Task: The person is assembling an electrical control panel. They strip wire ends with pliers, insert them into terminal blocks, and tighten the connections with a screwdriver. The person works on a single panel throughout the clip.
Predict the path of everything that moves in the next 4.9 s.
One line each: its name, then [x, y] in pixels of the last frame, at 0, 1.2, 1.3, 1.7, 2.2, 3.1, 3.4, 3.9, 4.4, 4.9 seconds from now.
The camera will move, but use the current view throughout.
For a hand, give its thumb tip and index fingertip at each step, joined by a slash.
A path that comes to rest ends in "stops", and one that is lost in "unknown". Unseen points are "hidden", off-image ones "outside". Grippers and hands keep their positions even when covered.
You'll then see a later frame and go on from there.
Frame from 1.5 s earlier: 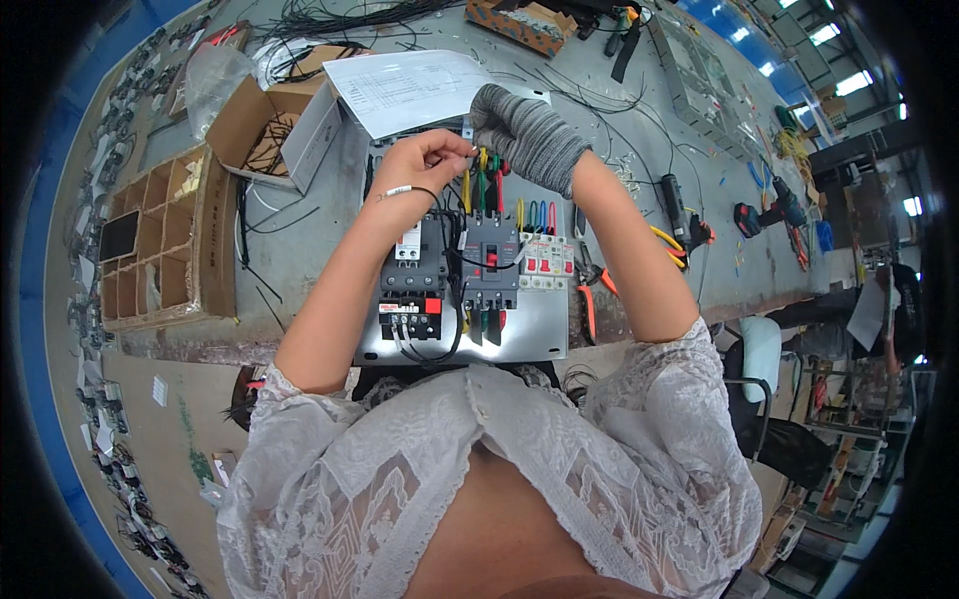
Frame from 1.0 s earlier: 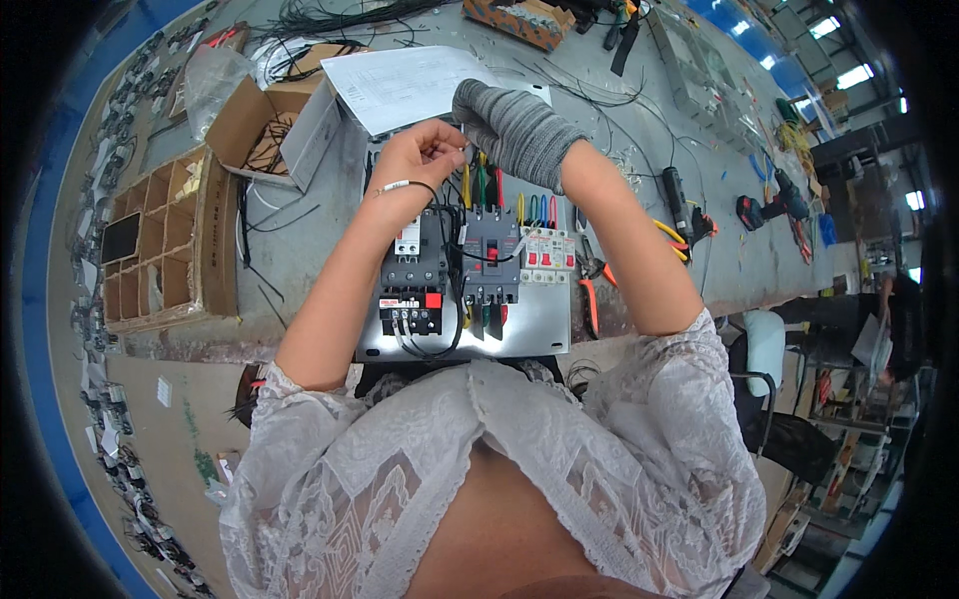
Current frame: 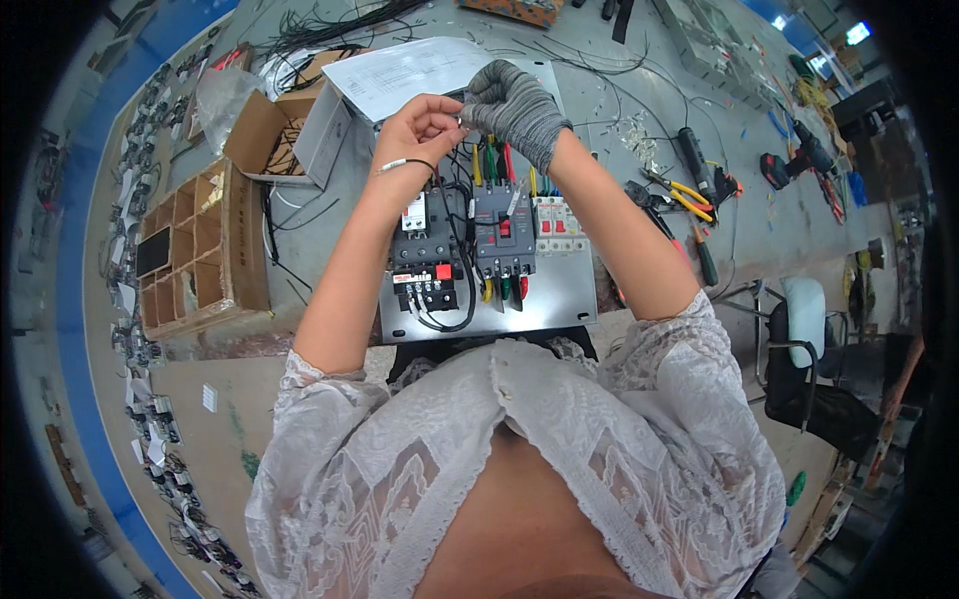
black crimping pliers with red handles: [659, 214] [663, 203] [671, 200] [648, 329] [642, 233] [508, 146] [507, 150] [502, 134] [499, 136] [501, 146]
left hand: [464, 132]/[461, 112] [433, 120]/[429, 104] [437, 119]/[432, 102] [454, 124]/[448, 105] [454, 126]/[449, 109] [453, 136]/[455, 116] stops
right hand: [465, 114]/[473, 95] [680, 235]/[683, 221] [688, 226]/[692, 214] [657, 366]/[650, 345] [633, 274]/[645, 231] [567, 175]/[551, 135] [565, 180]/[543, 147] [555, 133]/[520, 99] [544, 132]/[511, 109] [558, 161]/[532, 125]

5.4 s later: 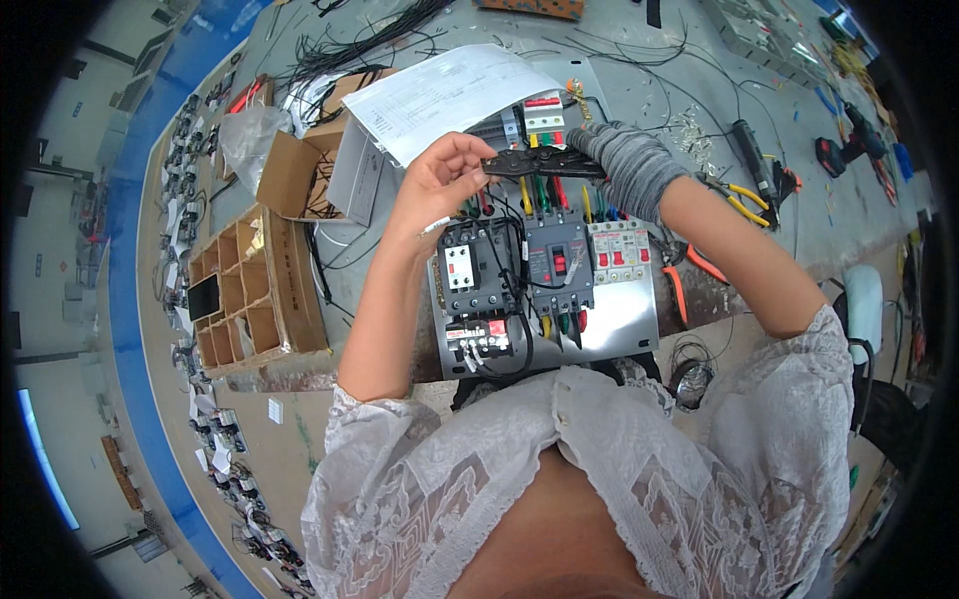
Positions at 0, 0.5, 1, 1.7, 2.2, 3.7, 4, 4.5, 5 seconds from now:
black crimping pliers with red handles: [547, 162] [548, 166] [608, 183] [727, 260] [718, 252] stops
left hand: [491, 177]/[491, 156] [492, 177]/[492, 153] [494, 175]/[488, 141] [480, 157]/[484, 153] [488, 158]/[490, 155] [508, 160]/[509, 159] [506, 162]/[510, 154] stops
right hand: [613, 172]/[581, 139] [606, 174]/[574, 139] [638, 180]/[612, 123] [677, 265]/[692, 222] [681, 146]/[682, 141] [513, 132]/[513, 128] [514, 135]/[511, 132] stops

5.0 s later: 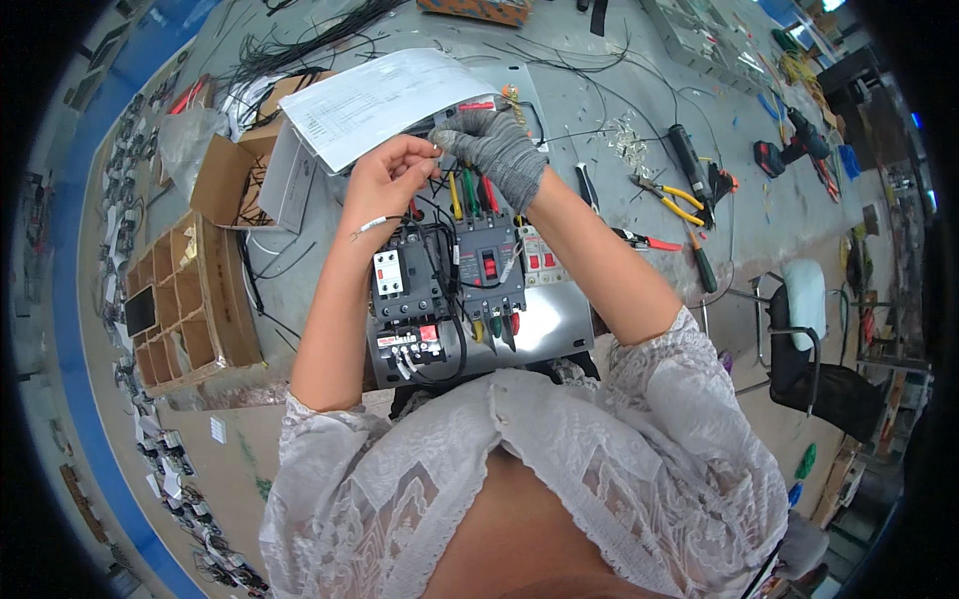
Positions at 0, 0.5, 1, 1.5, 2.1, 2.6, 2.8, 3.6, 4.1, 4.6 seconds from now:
black crimping pliers with red handles: [644, 241] [644, 241] [644, 241] [644, 241] [644, 241] [631, 256] [623, 251] [496, 169] [485, 165] [486, 166]
left hand: [431, 164]/[436, 156] [426, 161]/[426, 150] [430, 163]/[426, 143] [431, 164]/[429, 140] [435, 156]/[431, 139] [420, 157]/[418, 139] [422, 160]/[421, 143] stops
right hand: [437, 140]/[436, 138] [436, 143]/[441, 132] [439, 141]/[447, 135] [442, 134]/[446, 126] [637, 224]/[635, 220] [632, 307]/[656, 236] [645, 296]/[653, 231] [560, 192]/[547, 144] [543, 187]/[535, 136] [546, 192]/[523, 155]

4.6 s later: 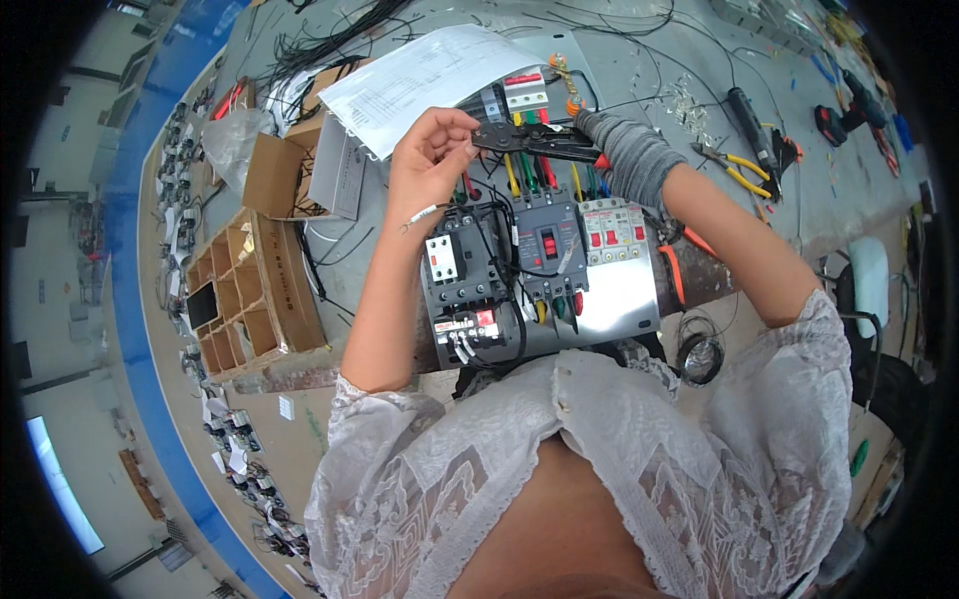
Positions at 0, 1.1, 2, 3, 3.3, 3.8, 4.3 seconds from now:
black crimping pliers with red handles: [539, 141] [535, 133] [536, 139] [596, 157] [665, 200] [671, 209] [671, 209]
left hand: [476, 146]/[471, 126] [474, 157]/[474, 141] [472, 148]/[476, 129] [463, 151]/[460, 130] [442, 147]/[450, 136] [439, 152]/[439, 140] [447, 158]/[446, 150]
right hand: [606, 165]/[578, 126] [587, 117]/[543, 89] [599, 158]/[563, 121] [648, 196]/[623, 125] [678, 237]/[688, 183] [640, 99]/[648, 94] [648, 101]/[651, 95]

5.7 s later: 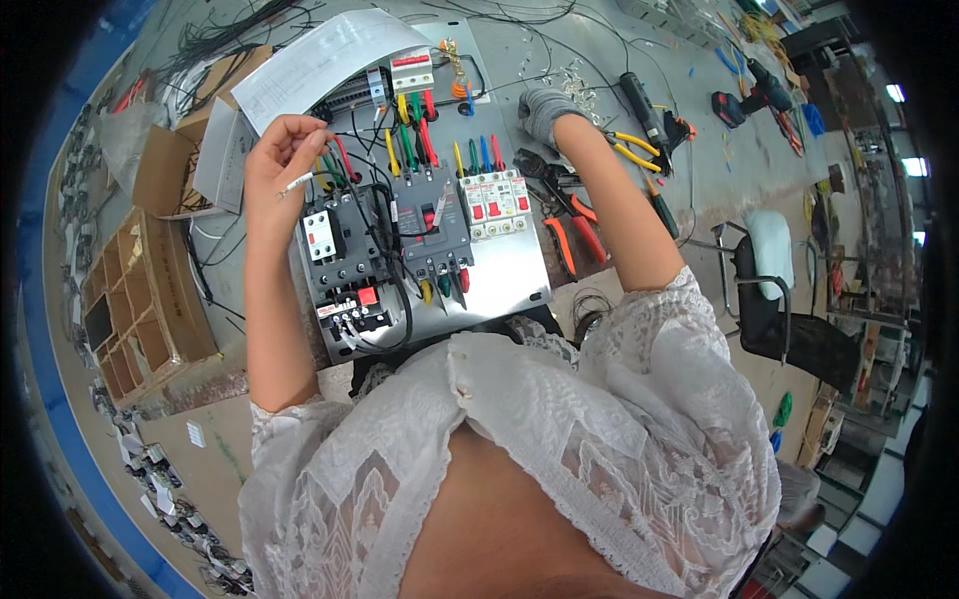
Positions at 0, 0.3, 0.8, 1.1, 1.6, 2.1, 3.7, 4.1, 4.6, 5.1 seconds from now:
black crimping pliers with red handles: [557, 189] [557, 189] [557, 189] [557, 189] [557, 189] [557, 189] [557, 189] [557, 189] [557, 189] [587, 174]
thin black wire: [328, 136] [335, 131] [333, 132] [331, 132] [336, 129] [351, 128] [343, 119] [331, 123] [336, 123] [342, 126]
left hand: [324, 134]/[325, 130] [331, 129]/[331, 124] [328, 130]/[329, 125] [327, 131]/[329, 128] [329, 127]/[332, 122] [348, 128]/[351, 120] [345, 124]/[341, 104] [332, 123]/[323, 109] [329, 123]/[320, 107] [340, 126]/[329, 109]
right hand: [527, 124]/[527, 118] [534, 132]/[539, 126] [540, 121]/[538, 114] [525, 118]/[527, 113] [534, 99]/[532, 99] [365, 93]/[350, 74] [357, 97]/[353, 70] [567, 123]/[581, 110] [587, 236]/[608, 166] [617, 203]/[617, 168]

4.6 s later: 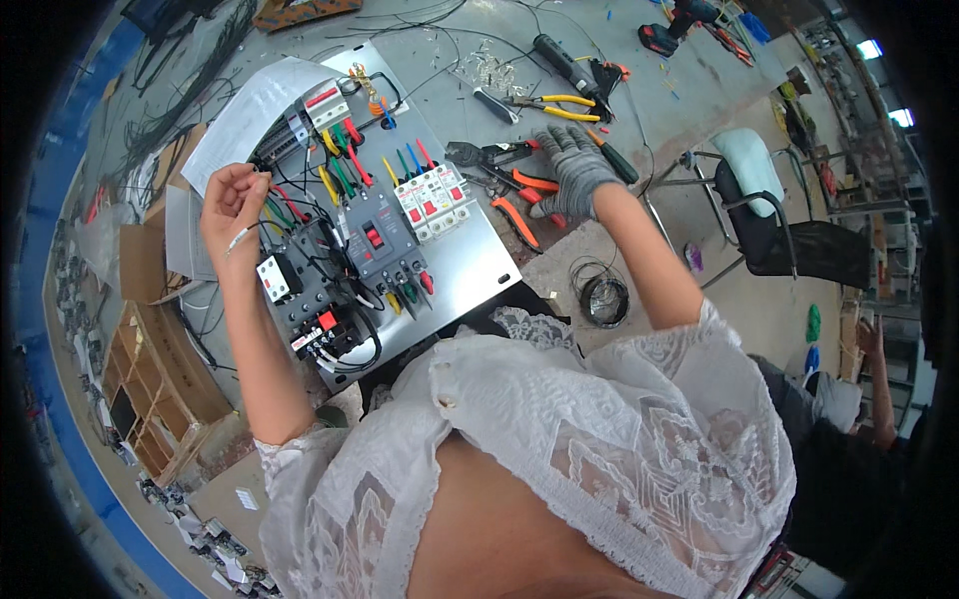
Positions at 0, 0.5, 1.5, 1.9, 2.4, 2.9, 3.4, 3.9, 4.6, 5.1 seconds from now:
black crimping pliers with red handles: [499, 166] [515, 145] [321, 156] [322, 155] [322, 149] [321, 146] [325, 152] [321, 152] [466, 116] [514, 154]
thin black wire: [268, 180] [273, 181] [261, 193] [262, 192] [259, 194] [259, 196] [261, 197] [261, 194] [256, 203] [304, 201]
left hand: [261, 182]/[250, 170] [270, 181]/[257, 170] [267, 187]/[257, 172] [268, 186]/[258, 171] [265, 190]/[255, 175] [265, 195]/[256, 180] [265, 196]/[257, 178] [267, 193]/[256, 173] [253, 202]/[239, 179] [291, 210]/[286, 192]
right hand: [541, 205]/[540, 131] [558, 163]/[546, 130] [401, 142]/[364, 115] [392, 141]/[361, 121] [385, 126]/[340, 107] [377, 112]/[326, 104] [389, 126]/[346, 116] [385, 120]/[336, 107] [508, 149]/[494, 92] [538, 189]/[537, 137]

